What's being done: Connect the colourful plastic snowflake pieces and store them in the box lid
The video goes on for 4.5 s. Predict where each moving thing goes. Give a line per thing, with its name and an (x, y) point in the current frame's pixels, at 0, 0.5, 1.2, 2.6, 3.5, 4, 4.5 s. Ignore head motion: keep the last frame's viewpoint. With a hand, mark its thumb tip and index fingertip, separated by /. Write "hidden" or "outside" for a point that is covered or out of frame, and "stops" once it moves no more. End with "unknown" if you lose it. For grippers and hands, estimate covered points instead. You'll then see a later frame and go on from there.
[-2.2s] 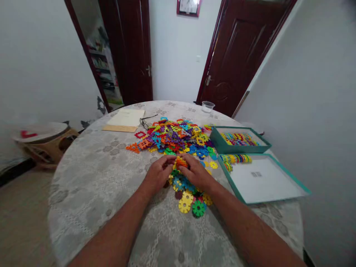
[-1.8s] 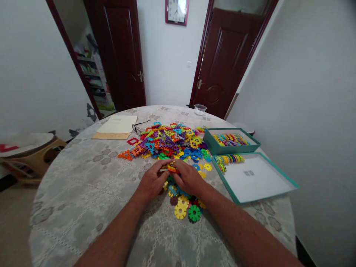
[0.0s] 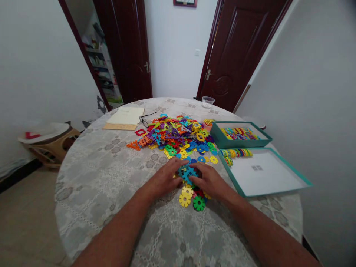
light blue plastic piece stack: (187, 174) (198, 171) hidden hidden hidden hidden hidden
left hand: (179, 180)/(189, 163) (186, 175)/(188, 160) (176, 169)/(178, 161) (185, 176)/(173, 153) (189, 166)/(185, 154) (185, 165)/(186, 156) (184, 166)/(192, 159)
right hand: (191, 177)/(187, 167) (194, 177)/(193, 177) (240, 138)/(233, 133) (198, 159)/(201, 151) (195, 162)/(197, 158) (193, 166)/(192, 157) (188, 169)/(187, 162)

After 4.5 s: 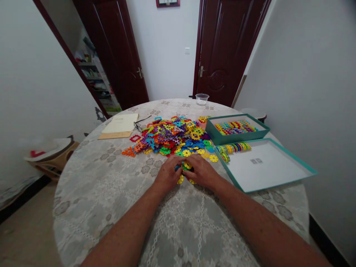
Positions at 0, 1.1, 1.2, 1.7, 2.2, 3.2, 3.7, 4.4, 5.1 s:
yellow and green snowflake bunch: (185, 167) (186, 161) (186, 160) (186, 163) (190, 166) (184, 168) (185, 170) (185, 170) (240, 151)
left hand: (180, 168)/(187, 160) (185, 170)/(184, 152) (182, 169)/(182, 152) (181, 167)/(182, 159) (177, 185)/(174, 165) (180, 172)/(184, 165) (176, 174)/(186, 165) (182, 171)/(184, 171) (174, 164)/(176, 164)
right hand: (184, 171)/(183, 163) (186, 161)/(185, 161) (188, 159)/(187, 161) (189, 169)/(183, 163) (190, 169)/(187, 165) (188, 172)/(186, 172) (189, 174)/(184, 170) (187, 173)/(183, 171) (240, 152)/(239, 149)

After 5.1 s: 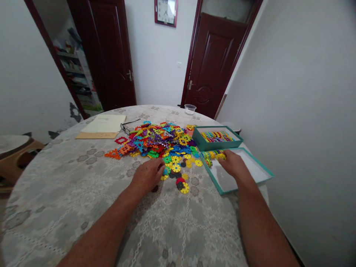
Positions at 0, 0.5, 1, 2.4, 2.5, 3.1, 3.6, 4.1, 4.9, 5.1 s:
yellow and green snowflake bunch: (221, 156) (216, 158) (208, 159) (211, 162) stops
red and yellow snowflake bunch: (180, 182) (180, 182) (180, 182) (180, 182) (180, 182) (180, 182) (173, 176) (169, 177) (175, 169) (176, 169)
left hand: (163, 166)/(164, 167) (163, 168)/(164, 168) (163, 190)/(166, 172) (156, 193)/(164, 175) (157, 189)/(163, 174) (169, 184)/(170, 174) (172, 183)/(171, 176) (171, 186)/(175, 177) (170, 170)/(173, 165) (171, 168)/(174, 164)
right hand: (221, 157)/(220, 155) (215, 164)/(212, 158) (211, 155)/(206, 155) (190, 170)/(183, 163) (190, 168)/(184, 163) (191, 169)/(189, 171) (179, 173)/(175, 176) (175, 177)/(172, 174) (172, 173)/(170, 166) (170, 175)/(168, 164)

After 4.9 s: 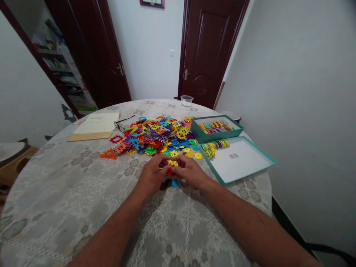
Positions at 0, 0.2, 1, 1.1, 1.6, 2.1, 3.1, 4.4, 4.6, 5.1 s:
red and yellow snowflake bunch: (171, 166) (173, 166) (222, 150) (222, 156) (227, 159) stops
yellow and blue snowflake bunch: hidden hidden hidden hidden hidden (196, 165) (172, 177) (179, 168) (176, 169) (169, 173)
left hand: (168, 166)/(171, 161) (169, 164)/(172, 160) (170, 193)/(170, 180) (169, 192)/(171, 183) (164, 180)/(168, 176) (163, 185)/(165, 180) (171, 184)/(171, 179) (166, 177)/(168, 173) (165, 177)/(168, 173) (164, 176)/(165, 174)
right hand: (170, 169)/(168, 162) (169, 172)/(166, 160) (225, 151)/(221, 148) (225, 150)/(221, 146) (197, 163)/(194, 154) (200, 166)/(198, 164) (173, 178)/(170, 178) (182, 164)/(180, 166) (179, 165)/(175, 165) (169, 173)/(166, 169)

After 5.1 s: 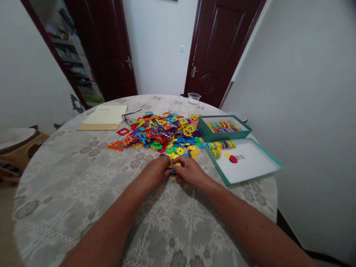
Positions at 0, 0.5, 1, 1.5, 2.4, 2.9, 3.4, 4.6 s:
yellow and blue snowflake bunch: (175, 168) (177, 166) (220, 144) (225, 159) stops
left hand: (169, 171)/(170, 169) (170, 167)/(171, 165) (165, 174)/(166, 163) (162, 168)/(162, 160) (171, 176)/(171, 167) (173, 174)/(170, 165) (172, 173)/(172, 164) (173, 171)/(173, 166)
right hand: (174, 168)/(171, 165) (172, 172)/(169, 165) (219, 146)/(216, 142) (199, 158)/(198, 155) (178, 170)/(180, 170) (186, 160)/(186, 154) (177, 166)/(175, 161) (183, 158)/(180, 161)

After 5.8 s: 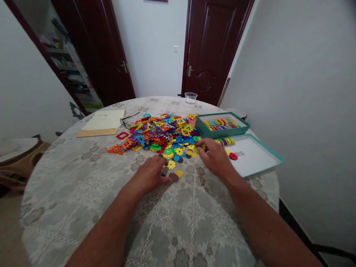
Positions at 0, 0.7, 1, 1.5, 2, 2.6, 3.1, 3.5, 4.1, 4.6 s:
small mixed-colour snowflake bunch: (202, 147) (228, 144) (223, 146) (222, 148) hidden hidden hidden hidden hidden hidden
left hand: (171, 179)/(168, 169) (161, 178)/(163, 176) (161, 178)/(163, 176) (165, 173)/(166, 172) (164, 174)/(165, 171) (172, 182)/(167, 169) (169, 168)/(166, 163) (171, 171)/(166, 161) stops
right hand: (200, 148)/(196, 147) (231, 146)/(228, 146) (225, 147)/(223, 143) (227, 145)/(221, 144) (173, 180)/(178, 176) (180, 175)/(179, 175) (178, 168)/(177, 167) (189, 151)/(187, 151) (197, 153)/(197, 154) (189, 154)/(187, 155)

